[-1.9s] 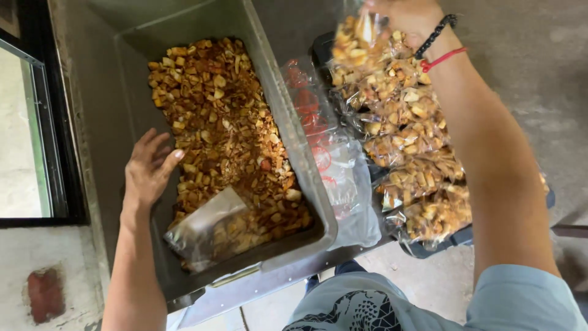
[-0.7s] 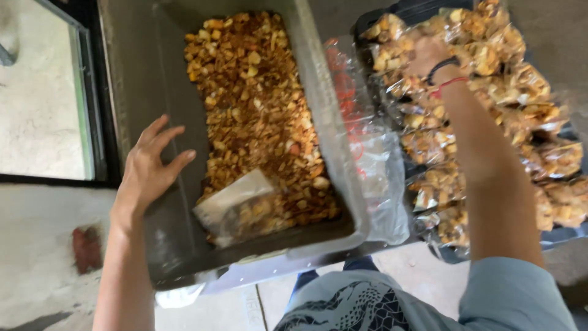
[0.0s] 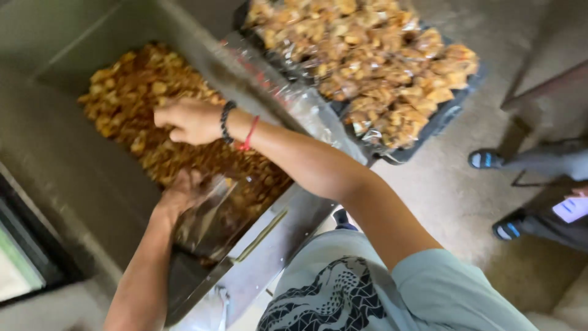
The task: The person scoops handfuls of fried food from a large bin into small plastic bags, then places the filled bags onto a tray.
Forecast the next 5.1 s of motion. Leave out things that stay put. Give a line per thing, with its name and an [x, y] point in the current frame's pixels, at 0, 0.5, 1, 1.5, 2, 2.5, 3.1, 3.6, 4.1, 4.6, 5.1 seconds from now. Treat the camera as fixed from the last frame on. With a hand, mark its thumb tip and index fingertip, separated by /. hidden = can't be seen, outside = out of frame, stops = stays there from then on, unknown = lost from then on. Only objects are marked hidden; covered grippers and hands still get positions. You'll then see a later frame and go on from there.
small clear plastic bag: hidden [121, 114] [142, 153] [159, 118] [156, 55] [106, 98] [157, 120] [136, 121] [126, 118] [134, 136] [188, 131]
left hand: [205, 180]/[202, 181] [104, 120]/[110, 118] [118, 148]/[117, 141] [136, 114]/[139, 117] [149, 108]/[154, 94] [136, 119]/[135, 121] [149, 151]/[155, 140] [135, 134]/[136, 125] [143, 132]/[121, 119] [135, 130]/[114, 122] [212, 134]/[203, 116]
right hand: [175, 134]/[163, 124] [155, 115]/[153, 78] [155, 128]/[161, 126] [176, 103]/[180, 103] [173, 69]/[163, 71] [156, 130]/[152, 115] [172, 106]/[171, 101] [249, 162]/[247, 159] [264, 166]/[259, 159] [264, 167]/[255, 162] [190, 130]/[188, 120]

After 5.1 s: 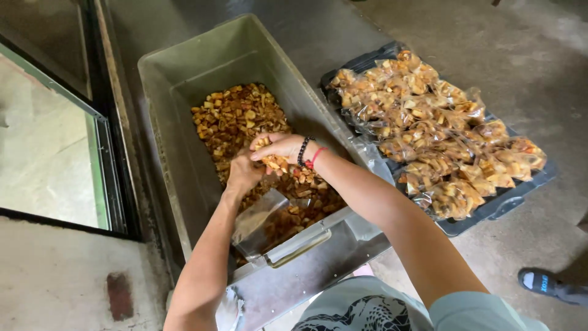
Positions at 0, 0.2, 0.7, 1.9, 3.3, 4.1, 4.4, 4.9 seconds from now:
small clear plastic bag: [248, 162] [245, 165] [237, 182] [218, 146] [237, 162] [234, 166] [233, 166] [230, 143]
left hand: [266, 167]/[261, 152] [261, 173]/[257, 159] [245, 182]/[243, 172] [226, 145]/[210, 138] [247, 159]/[243, 156] [233, 154]/[221, 135] [233, 156]/[225, 138] [210, 140]/[199, 125]
right hand: [253, 158]/[251, 152] [248, 161]/[253, 158] [224, 165]/[227, 169] [312, 195]/[304, 191] [227, 154]/[226, 142] [244, 145]/[224, 142] [246, 146]/[221, 140] [236, 114]/[237, 119]

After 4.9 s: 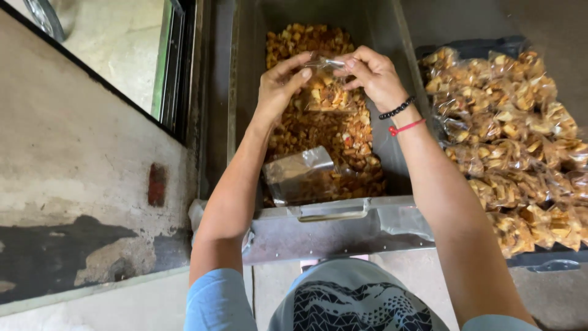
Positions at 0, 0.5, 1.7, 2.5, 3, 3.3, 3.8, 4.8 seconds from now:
small clear plastic bag: [324, 88] [324, 83] [334, 54] [322, 66] [329, 66] [332, 80] [440, 68] [469, 59]
left hand: [310, 76]/[303, 57] [328, 106]/[320, 85] [336, 83]/[312, 51] [322, 98]/[302, 62] [331, 102]/[324, 69] [332, 104]/[329, 75] [319, 128]/[318, 93] [260, 113]/[259, 90]
right hand: [348, 62]/[345, 68] [362, 68]/[354, 66] [355, 166]/[352, 161] [373, 78]/[366, 62] [351, 46]/[345, 20] [340, 58]/[342, 56] [468, 42]/[464, 41] [468, 53]/[468, 53]

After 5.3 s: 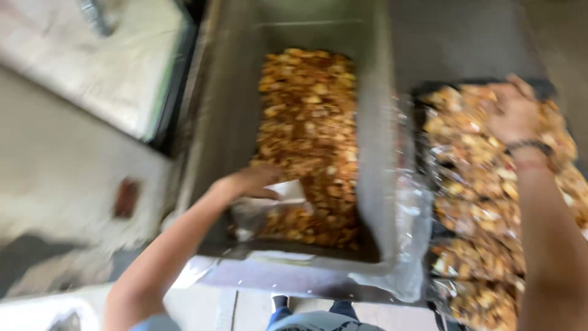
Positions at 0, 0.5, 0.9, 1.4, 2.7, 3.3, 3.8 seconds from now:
gray plastic bin: [299, 133] [299, 133] [299, 133] [280, 155] [169, 188] [143, 195] outside
stack of empty plastic bags: [268, 204] [330, 197] [258, 130] [212, 103] [151, 153] [141, 138] [122, 187]
left hand: [279, 201]/[281, 180] [327, 192]/[330, 174] [249, 107]/[240, 99] [209, 99]/[206, 90] [131, 169]/[118, 146] [135, 150]/[131, 143] [117, 201]/[100, 183]
right hand: [487, 104]/[494, 100] [335, 140]/[336, 128] [304, 124]/[304, 120] [376, 110]/[390, 102] [367, 136]/[375, 122] [357, 149]/[367, 135] unknown

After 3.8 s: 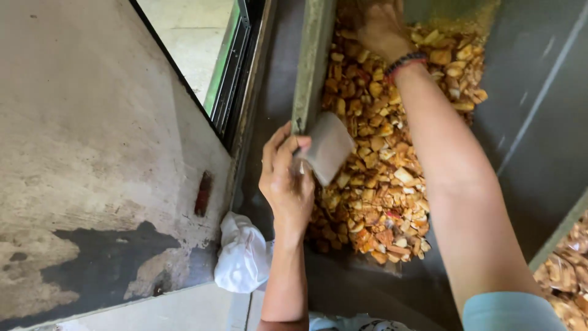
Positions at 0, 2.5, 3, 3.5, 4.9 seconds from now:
gray plastic bin: [427, 138] [465, 181] [471, 189] stops
stack of empty plastic bags: [326, 147] hidden [350, 177] stops

